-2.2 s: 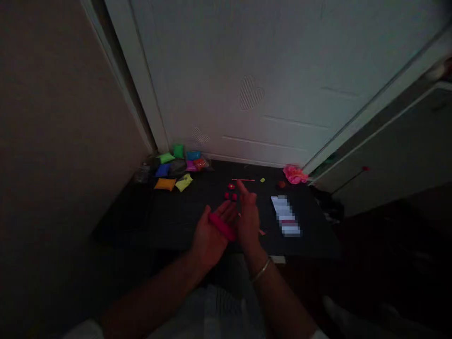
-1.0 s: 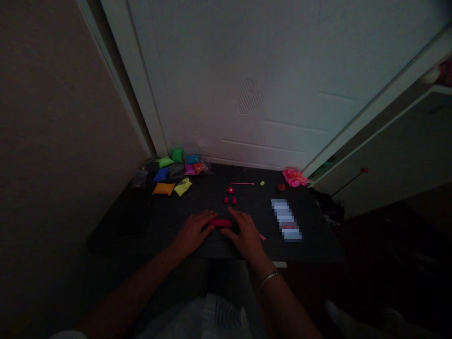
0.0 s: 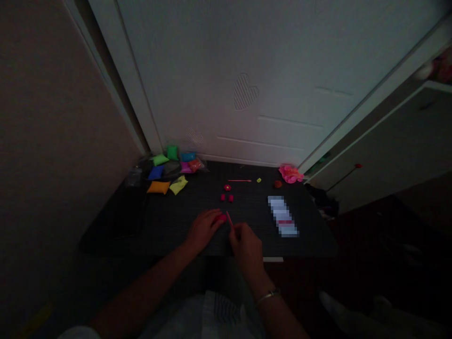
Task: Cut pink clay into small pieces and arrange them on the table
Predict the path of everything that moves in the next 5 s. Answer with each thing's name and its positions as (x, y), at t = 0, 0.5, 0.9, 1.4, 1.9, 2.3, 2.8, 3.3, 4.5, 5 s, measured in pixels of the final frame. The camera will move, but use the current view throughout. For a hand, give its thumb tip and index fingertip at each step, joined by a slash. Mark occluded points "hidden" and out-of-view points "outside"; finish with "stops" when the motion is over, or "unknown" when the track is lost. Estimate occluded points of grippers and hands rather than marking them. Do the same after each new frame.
left hand: (223, 221)/(223, 214) (223, 221)/(226, 218) (223, 221)/(226, 217) (223, 221)/(226, 218) (224, 222)/(225, 218) (223, 222)/(225, 218) (224, 223)/(225, 217) (224, 222)/(225, 218) (218, 220)/(221, 212) (227, 211)/(226, 201)
right hand: (234, 230)/(233, 230) (229, 230)/(228, 234) (228, 230)/(228, 234) (229, 230)/(226, 234) (229, 233)/(225, 233) (231, 236)/(225, 233) (230, 235)/(224, 232) (232, 240)/(225, 236) (235, 230)/(232, 232) (240, 230)/(237, 229)

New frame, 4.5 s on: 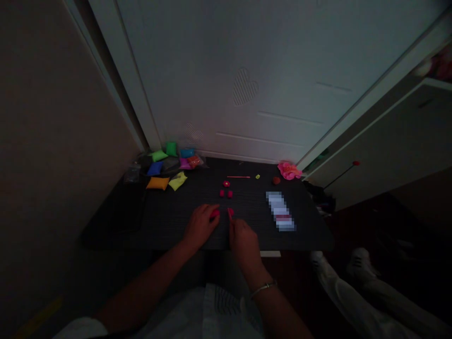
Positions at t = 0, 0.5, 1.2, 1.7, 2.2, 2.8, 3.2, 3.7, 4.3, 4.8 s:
small pink clay piece: (231, 212) (236, 207) (229, 214) (228, 217) (228, 218) (228, 222) (228, 226) (226, 227) (223, 226) (222, 226)
left hand: (217, 216)/(220, 208) (226, 207)/(225, 196) (228, 210)/(227, 210) (229, 213)/(227, 213) (229, 213)/(226, 213) (226, 215)/(220, 207) (225, 216)/(227, 217) (223, 223)/(225, 219) (220, 220)/(225, 222) (220, 221)/(224, 219)
right hand: (234, 225)/(231, 227) (239, 225)/(236, 224) (239, 227)/(235, 222) (234, 231)/(228, 225) (233, 231)/(227, 225) (227, 230)/(235, 208) (223, 234)/(224, 221) (220, 236)/(222, 217) (221, 234)/(220, 221) (221, 233)/(220, 220)

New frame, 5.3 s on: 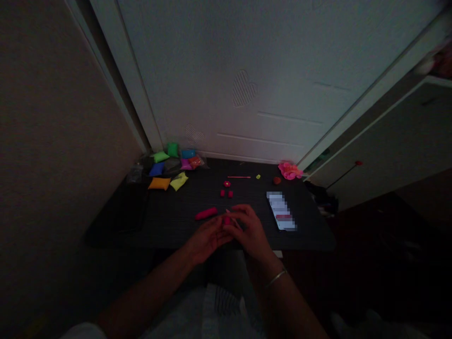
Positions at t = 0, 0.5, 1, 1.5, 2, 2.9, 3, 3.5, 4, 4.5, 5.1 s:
pink plastic clay knife: (235, 222) (235, 222) (235, 222) (235, 222) (233, 218) (220, 216) (219, 217) stops
small pink clay piece: (227, 221) (239, 194) stops
left hand: (223, 220)/(227, 218) (211, 211)/(211, 206) (213, 220)/(211, 207) (212, 219)/(212, 207) (212, 217)/(213, 209) stops
right hand: (228, 225)/(226, 214) (238, 197)/(239, 192) (238, 198)/(238, 193) (238, 200)/(239, 191) (236, 221)/(240, 221) (226, 224)/(222, 220) (225, 225)/(221, 224) (221, 226)/(219, 231) stops

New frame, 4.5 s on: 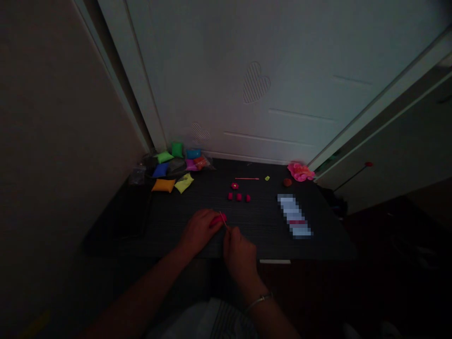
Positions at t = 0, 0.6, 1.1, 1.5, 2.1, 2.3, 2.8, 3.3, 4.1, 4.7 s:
pink plastic clay knife: (225, 223) (226, 224) (226, 225) (227, 227) (231, 227) (240, 220) (233, 226) (242, 223) (246, 225) (246, 225)
small pink clay piece: hidden hidden hidden (227, 220) (231, 219) (239, 209) (227, 216) (220, 214) (231, 232) (230, 230)
left hand: (221, 223)/(222, 218) (220, 223)/(221, 216) (221, 222)/(221, 216) (222, 223)/(221, 218) (221, 222)/(220, 218) (220, 222)/(220, 217) (229, 213)/(229, 209) (216, 207)/(219, 210) (231, 227)/(228, 221) (230, 226)/(230, 222)
right hand: (229, 233)/(229, 237) (229, 233)/(228, 237) (229, 233)/(229, 236) (231, 238)/(230, 240) (234, 236)/(234, 239) (242, 228)/(242, 228) (237, 233)/(234, 231) (249, 226)/(247, 225) (226, 234)/(223, 226) (227, 235)/(226, 220)

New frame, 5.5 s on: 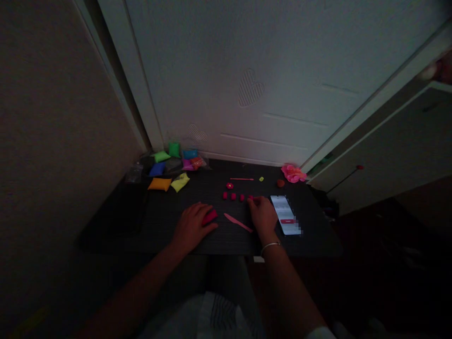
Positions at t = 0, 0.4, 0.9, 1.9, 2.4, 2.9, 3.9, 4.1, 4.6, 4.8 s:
pink plastic clay knife: (238, 222) (238, 222) (238, 222) (238, 222) (233, 224) (227, 222) (220, 224) stops
left hand: (215, 225)/(213, 209) (215, 225)/(213, 211) (215, 225)/(213, 212) (212, 224)/(212, 210) (211, 225)/(209, 212) (214, 223)/(215, 217) stops
right hand: (250, 199)/(253, 202) (248, 204)/(253, 193) (248, 202)/(247, 198) (248, 212)/(248, 214) (241, 230)/(241, 231) (231, 232)/(227, 227) (224, 235)/(222, 236) stops

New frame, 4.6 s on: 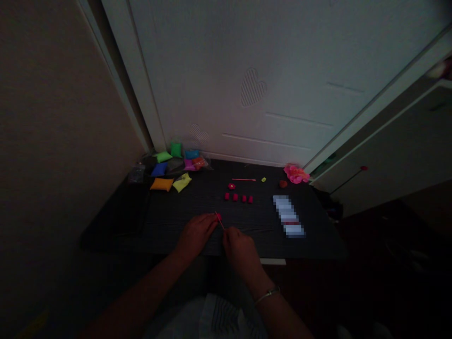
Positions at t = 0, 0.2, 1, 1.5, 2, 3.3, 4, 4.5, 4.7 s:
pink plastic clay knife: (222, 225) (220, 224) (221, 224) (221, 224) (219, 222) (225, 225) (225, 228) (247, 222) (241, 213)
left hand: (216, 223)/(219, 218) (216, 223)/(220, 218) (216, 223)/(219, 219) (216, 223)/(219, 218) (217, 223)/(220, 219) (215, 221)/(218, 217) (212, 220)/(213, 214) (211, 218)/(213, 213) (211, 217)/(214, 210)
right hand: (227, 235)/(226, 239) (226, 235)/(225, 240) (227, 234)/(224, 235) (226, 232)/(223, 233) (225, 231)/(221, 230) (228, 235)/(226, 239) (229, 240)/(227, 244) (251, 225)/(254, 219) (233, 226)/(237, 212)

